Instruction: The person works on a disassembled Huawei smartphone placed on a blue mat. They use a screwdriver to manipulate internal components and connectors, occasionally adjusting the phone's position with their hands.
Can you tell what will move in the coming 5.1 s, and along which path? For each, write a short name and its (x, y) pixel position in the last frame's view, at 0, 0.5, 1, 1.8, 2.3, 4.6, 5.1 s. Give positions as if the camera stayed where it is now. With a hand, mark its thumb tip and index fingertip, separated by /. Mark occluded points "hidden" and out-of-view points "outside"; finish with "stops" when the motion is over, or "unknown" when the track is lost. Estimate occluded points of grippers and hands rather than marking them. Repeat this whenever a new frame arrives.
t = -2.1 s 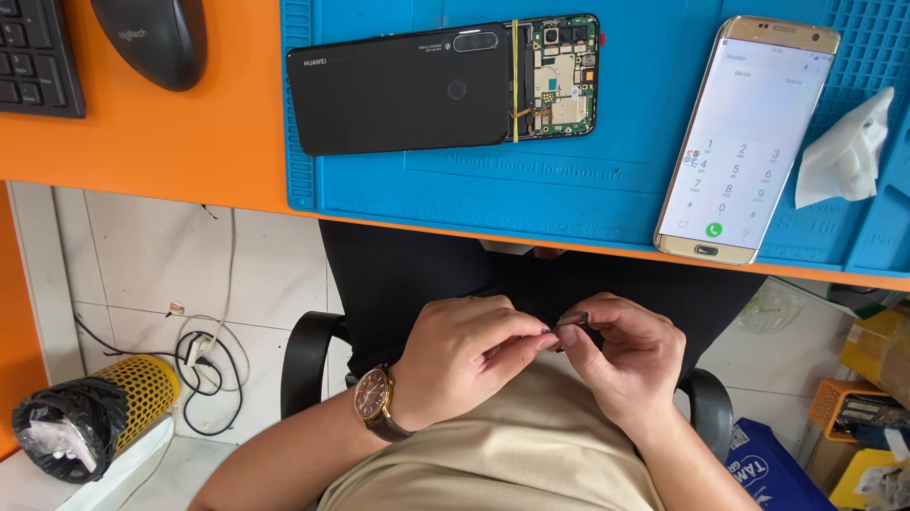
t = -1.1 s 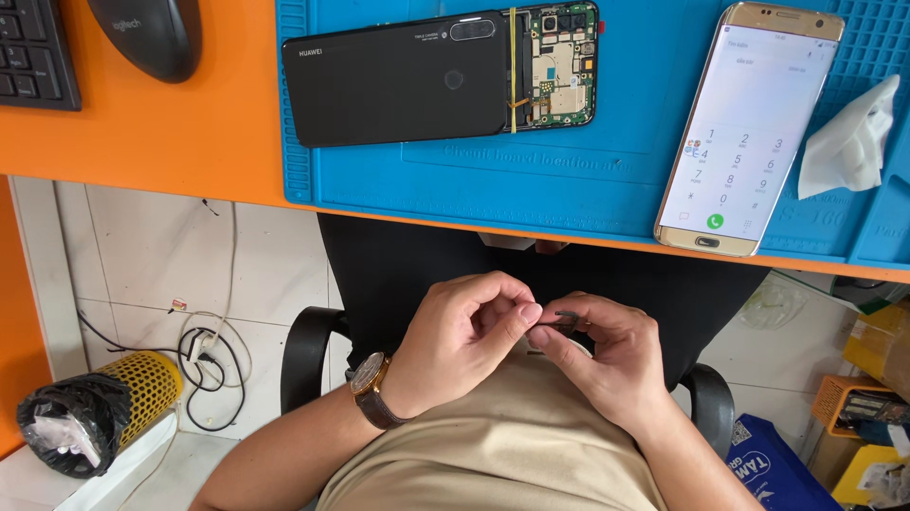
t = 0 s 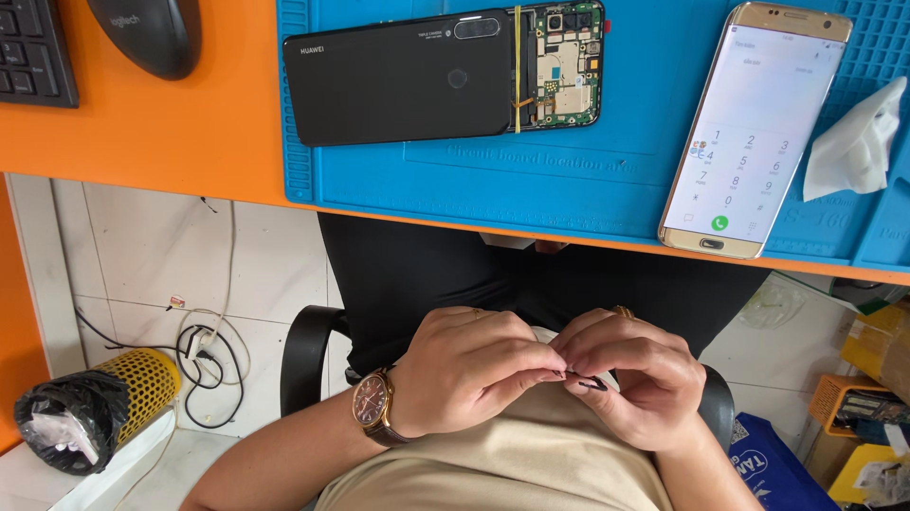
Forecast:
black plastic motherboard bracket: (583, 379) (587, 384) (578, 348) (518, 246) (622, 94) hidden hidden
left hand: (558, 373)/(559, 363) (548, 371)/(559, 371) (551, 337)/(547, 334) (471, 222)/(462, 267) (422, 167)/(420, 116) (589, 192)/(544, 36) (587, 178)/(541, 48)
right hand: (568, 386)/(579, 374) (572, 391)/(577, 382) (601, 353)/(601, 312) (540, 316)/(508, 298) (615, 187)/(608, 152) (794, 109)/(790, 88) unknown

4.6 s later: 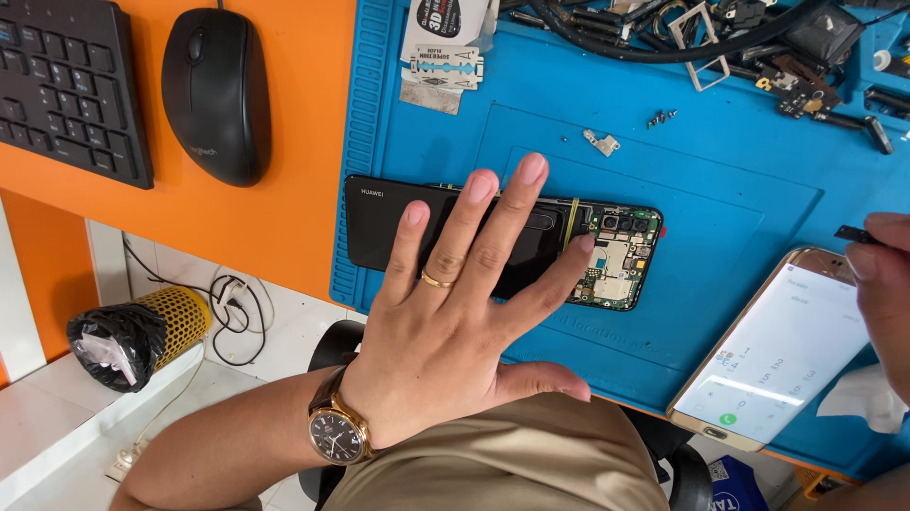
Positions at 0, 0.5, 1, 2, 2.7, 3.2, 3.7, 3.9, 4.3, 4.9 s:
black plastic motherboard bracket: hidden hidden hidden (907, 158) (900, 159) outside (880, 184) (729, 248) (633, 267) (627, 262)
left hand: (604, 409)/(595, 234) (606, 395)/(590, 237) (604, 391)/(590, 238) (623, 405)/(620, 241) (634, 396)/(631, 247) (540, 413)/(541, 242) (442, 354)/(405, 288) (439, 339)/(414, 287) (431, 329)/(417, 279) (427, 323)/(418, 279)

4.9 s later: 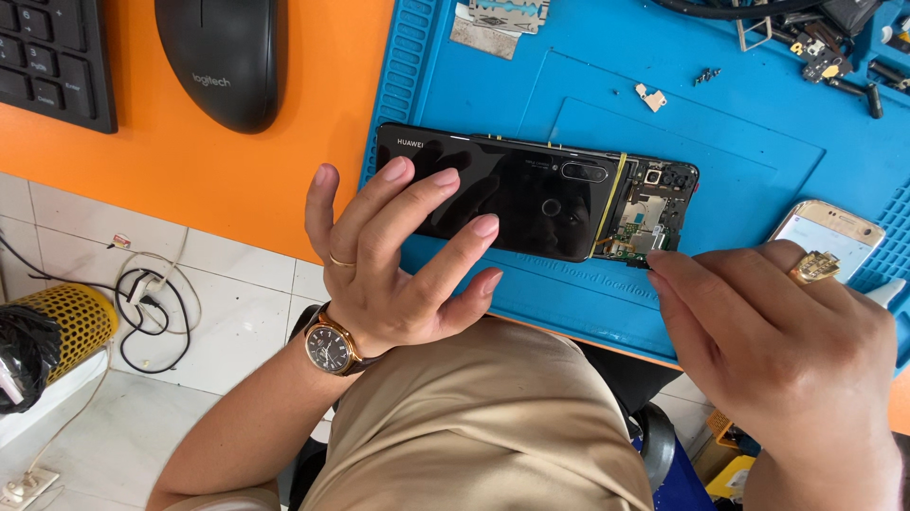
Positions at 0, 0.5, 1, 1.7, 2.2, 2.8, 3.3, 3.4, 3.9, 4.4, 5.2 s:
black plastic motherboard bracket: (663, 216) (667, 217) (675, 218) (679, 213) (694, 214) (686, 213) (690, 213) (682, 215) (701, 211) (689, 209) (681, 213)
left hand: (493, 274)/(490, 226) (490, 270)/(491, 224) (489, 273)/(490, 223) (713, 315)/(706, 149) (692, 318)/(693, 152) (661, 300)/(698, 150) (703, 162)/(659, 176) (695, 170)/(660, 179) (680, 152)/(629, 184) (679, 159)/(624, 193) (669, 152)/(627, 184)
right hand: (666, 278)/(658, 261) (672, 286)/(672, 259) (684, 276)/(683, 262) (699, 268)/(675, 262) (724, 266)/(697, 261) (767, 252)/(667, 243) (677, 256)/(711, 206) (649, 281)/(695, 206) (665, 280)/(677, 261) (690, 273)/(686, 244) (705, 186)/(717, 174)

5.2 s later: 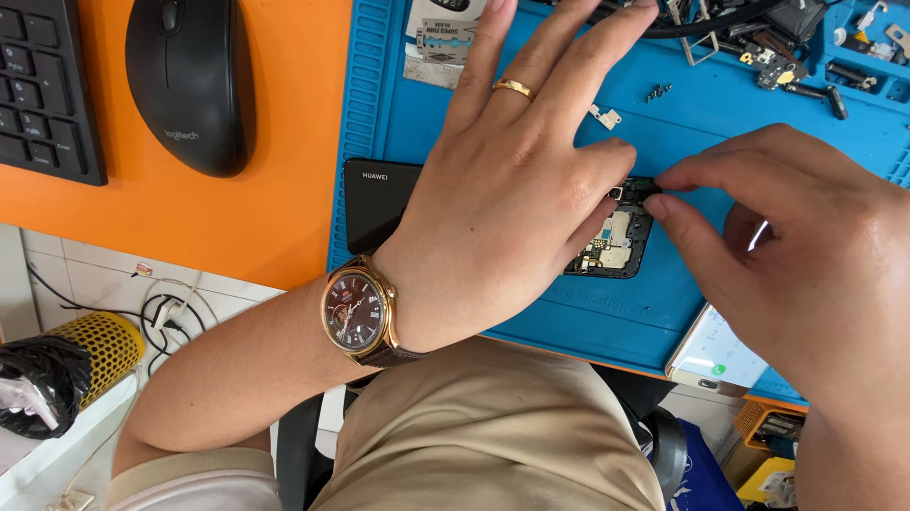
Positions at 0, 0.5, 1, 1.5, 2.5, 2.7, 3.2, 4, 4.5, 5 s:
left hand: (614, 169)/(573, 203) (612, 160)/(580, 194) (607, 141)/(578, 193) (614, 147)/(580, 191) (619, 156)/(583, 192) (623, 156)/(591, 192) (618, 169)/(588, 200) (605, 159)/(590, 184) (616, 157)/(584, 206) (617, 160)/(579, 218)
right hand: (658, 197)/(668, 185) (658, 194)/(673, 187) (645, 196)/(666, 186) (639, 197)/(665, 190) (640, 203)/(666, 188) (641, 202)/(666, 189) (641, 200)/(664, 191) (638, 200)/(668, 199) (642, 231)/(658, 189) (643, 243)/(662, 201)

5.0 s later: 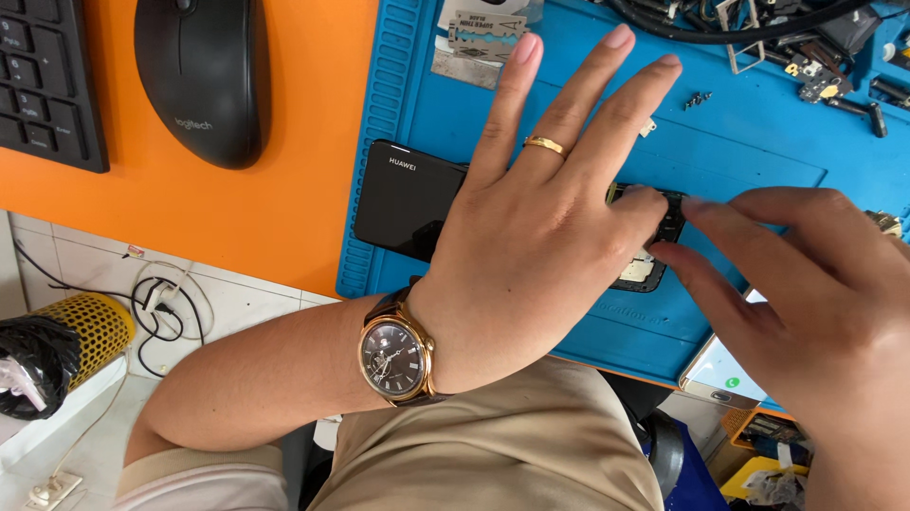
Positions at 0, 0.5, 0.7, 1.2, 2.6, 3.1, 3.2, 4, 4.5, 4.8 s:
left hand: (656, 178)/(613, 236) (650, 172)/(614, 235) (646, 171)/(611, 235) (647, 164)/(606, 236) (660, 226)/(645, 195) (649, 395)/(642, 286) (657, 391)/(635, 287) (629, 419)/(599, 319) (626, 416)/(610, 322) (620, 417)/(627, 308)
right hand: (669, 259)/(692, 218) (663, 249)/(666, 227) (665, 250)/(668, 227) (663, 249)/(665, 235) (647, 291)/(664, 223) (661, 296)/(669, 223) (660, 292)/(672, 225) (644, 305)/(676, 205) (653, 304)/(672, 209) (653, 296)/(686, 212)

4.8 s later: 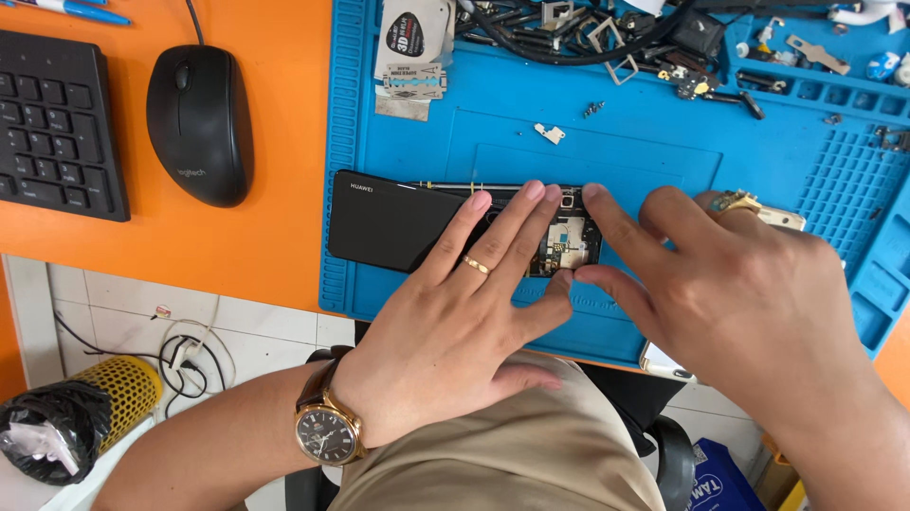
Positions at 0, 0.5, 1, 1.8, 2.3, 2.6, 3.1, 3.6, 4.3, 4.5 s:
yellow and gray precision screwdriver: hidden hidden outside outside (878, 290) (772, 202) (713, 116) (813, 192) outside outside
tiny screw: hidden hidden hidden hidden hidden hidden (591, 100) (650, 165) (630, 418) (626, 419)
left hand: (566, 385)/(559, 283) (559, 397)/(609, 278) (558, 385)/(628, 284) (554, 383)/(614, 288) (545, 379)/(583, 276) (556, 365)/(576, 276) (546, 349)/(564, 269) (558, 353)/(584, 281) (620, 433)/(620, 423) (610, 438)/(622, 435)
right hand: (584, 272)/(599, 195) (598, 279)/(604, 192) outside unknown

